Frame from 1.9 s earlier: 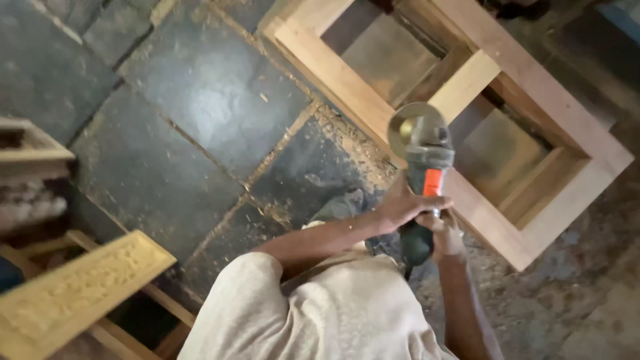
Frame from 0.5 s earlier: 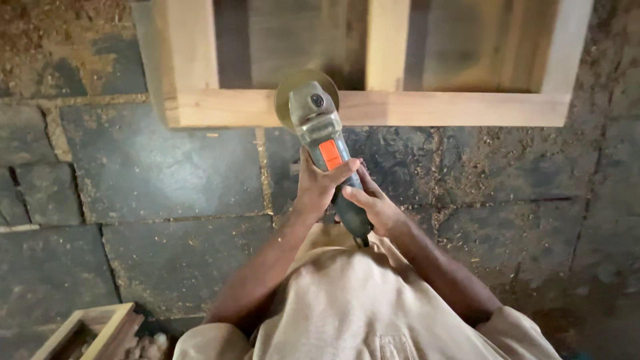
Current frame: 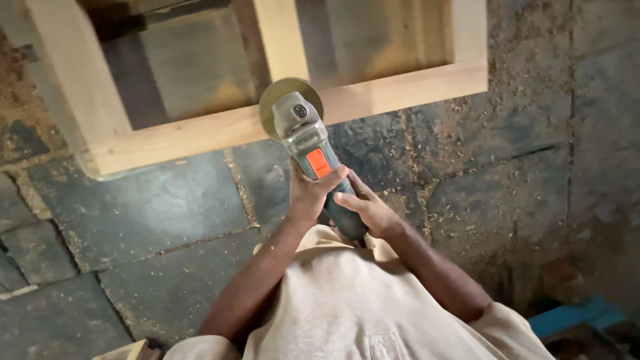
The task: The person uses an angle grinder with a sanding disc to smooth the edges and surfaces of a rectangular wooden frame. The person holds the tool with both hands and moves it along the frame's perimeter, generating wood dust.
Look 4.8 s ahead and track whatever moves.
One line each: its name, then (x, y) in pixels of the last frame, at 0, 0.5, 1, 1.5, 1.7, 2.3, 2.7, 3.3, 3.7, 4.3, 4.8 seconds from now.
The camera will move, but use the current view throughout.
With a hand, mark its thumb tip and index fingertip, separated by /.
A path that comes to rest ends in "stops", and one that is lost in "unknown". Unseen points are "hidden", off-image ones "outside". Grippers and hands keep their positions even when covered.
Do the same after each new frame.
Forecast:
angle grinder with orange switch: (319, 165) (378, 146) (434, 118) (316, 161) (221, 177) (294, 167) (368, 159) (453, 135) (449, 131) (249, 201) (389, 185)
left hand: (343, 169)/(321, 149) (404, 150)/(382, 127) (467, 126)/(448, 97) (337, 170)/(312, 130) (223, 185)/(201, 159) (314, 170)/(291, 148) (394, 163)/(368, 141) (488, 142)/(461, 118) (484, 136)/(450, 103) (270, 207)/(253, 191) (420, 194)/(388, 170)
right hand: (338, 194)/(334, 166) (391, 176)/(386, 155) (446, 150)/(430, 143) (344, 199)/(334, 178) (264, 204)/(259, 171) (321, 200)/(315, 173) (389, 195)/(378, 170) (468, 174)/(455, 154) (462, 166)/(440, 162) (287, 236)/(278, 204) (412, 223)/(404, 197)

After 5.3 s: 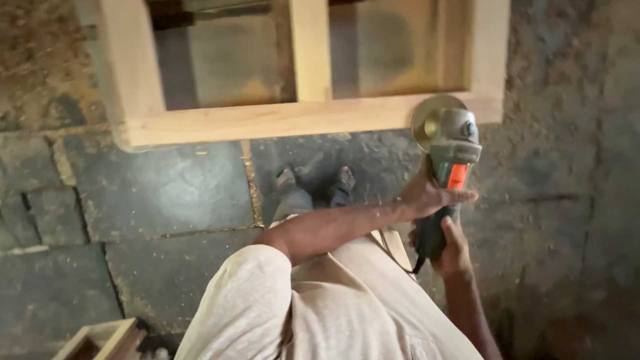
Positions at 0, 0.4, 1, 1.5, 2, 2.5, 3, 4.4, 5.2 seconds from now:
angle grinder with orange switch: (446, 178) (372, 159) (388, 75) (358, 199) (370, 173) (365, 70) (480, 71) (380, 41) (277, 49)
left hand: (473, 195)/(446, 147) (396, 163)/(369, 137) (415, 72)/(387, 49) (375, 214)/(355, 174) (392, 186)/(373, 152) (386, 76)/(368, 53) (514, 77)/(500, 64) (403, 38)/(382, 28) (286, 42)/(279, 32)
right hand: (445, 220)/(427, 208) (386, 199)/(387, 173) (395, 117)/(390, 107) (372, 244)/(375, 214) (376, 214)/(378, 187) (373, 112)/(373, 90) (473, 110)/(451, 103) (395, 81)/(373, 90) (302, 83)/(292, 93)

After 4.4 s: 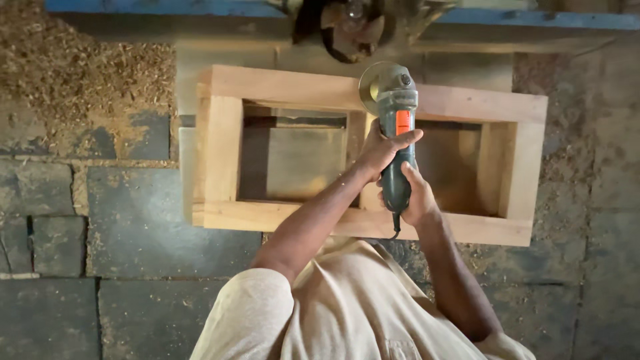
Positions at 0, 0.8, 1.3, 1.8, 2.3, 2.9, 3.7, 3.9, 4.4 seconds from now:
angle grinder with orange switch: (397, 133) (313, 131) (272, 140) (352, 135) (469, 137) (397, 142) (275, 138) (297, 136) (344, 130)
left hand: (418, 134)/(399, 123) (324, 128)/(317, 119) (280, 140)/(275, 130) (369, 137)/(352, 123) (494, 143)/(475, 128) (418, 143)/(397, 131) (288, 135)/(278, 124) (313, 132)/(304, 121) (363, 131)/(351, 118)
right hand: (408, 164)/(389, 169) (331, 159)/(320, 165) (294, 169)/(294, 158) (364, 168)/(358, 156) (473, 173)/(454, 167) (407, 171)/(386, 175) (296, 168)/(292, 161) (318, 165)/(314, 160) (361, 164)/(352, 160)

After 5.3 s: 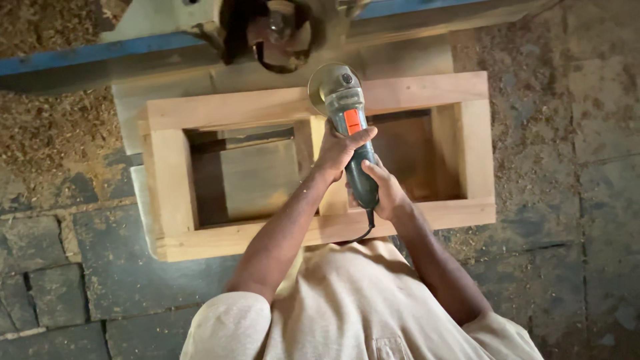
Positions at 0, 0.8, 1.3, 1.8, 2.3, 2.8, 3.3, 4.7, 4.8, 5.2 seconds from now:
angle grinder with orange switch: (351, 130) (392, 121) (437, 115) (430, 127) (289, 151) (216, 161) (305, 123) (459, 104) (452, 103) (332, 122)
left hand: (372, 129)/(354, 113) (415, 121)/(396, 104) (461, 115)/(447, 102) (453, 128)/(436, 114) (300, 148)/(282, 133) (227, 154)/(219, 146) (320, 120)/(302, 108) (489, 108)/(474, 95) (479, 104)/(461, 92) (351, 118)/(326, 109)
right hand: (365, 161)/(357, 155) (403, 153)/(392, 148) (444, 146)/(423, 149) (439, 158)/(415, 163) (314, 175)/(303, 182) (241, 183)/(240, 177) (327, 151)/(321, 152) (468, 134)/(438, 142) (460, 136)/(433, 144) (354, 148)/(340, 161)

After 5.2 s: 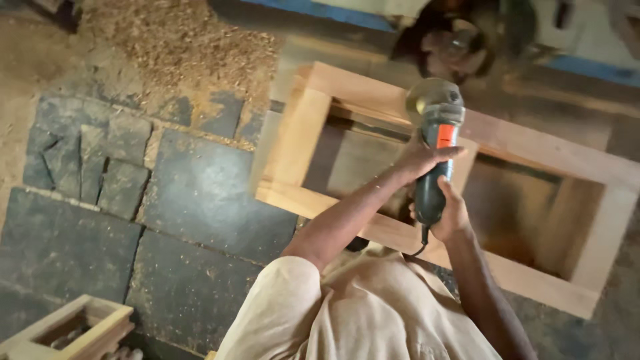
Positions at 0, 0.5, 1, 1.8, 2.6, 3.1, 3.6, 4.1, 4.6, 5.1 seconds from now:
angle grinder with orange switch: (437, 144) (326, 127) (306, 193) (374, 132) (373, 145) (488, 190) (442, 237) (419, 279) (467, 187) (473, 187)
left hand: (462, 150)/(437, 129) (338, 122)/(335, 117) (317, 186)/(303, 177) (392, 120)/(367, 107) (394, 147)/(374, 129) (521, 202)/(499, 201) (468, 254)/(444, 214) (442, 303)/(423, 258) (496, 197)/(473, 171) (505, 191)/(483, 167)
right hand: (443, 177)/(421, 182) (348, 152)/(339, 156) (332, 216)/(326, 214) (401, 158)/(389, 163) (392, 182)/(387, 168) (489, 227)/(465, 224) (442, 282)/(432, 262) (416, 323)/(409, 302) (465, 224)/(448, 218) (472, 223)/(453, 219)

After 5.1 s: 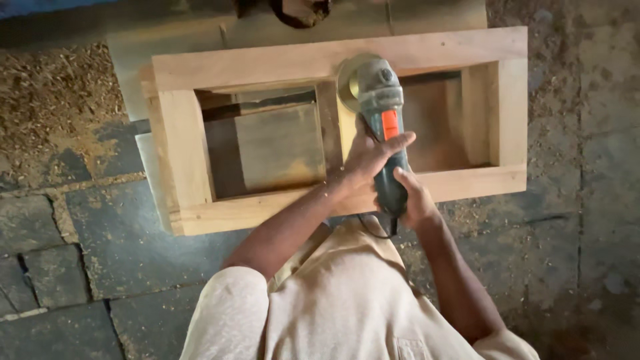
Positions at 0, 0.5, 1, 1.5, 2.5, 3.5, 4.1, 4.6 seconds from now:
angle grinder with orange switch: (385, 133) (373, 202) (383, 261) (379, 130) (341, 225) (479, 332) (410, 260) (262, 189)
left hand: (409, 131)/(385, 109) (396, 213)/(366, 179) (404, 283)/(373, 235) (401, 132)/(377, 111) (359, 237)/(336, 204) (374, 194)/(355, 155) (332, 176)/(315, 142) (282, 208)/(269, 186)
right hand: (399, 168)/(384, 169) (390, 241)/(376, 232) (394, 300)/(384, 276) (387, 165)/(377, 160) (352, 263)/(349, 238) outside/(441, 348) (400, 325)/(395, 281) (279, 243)/(277, 201)

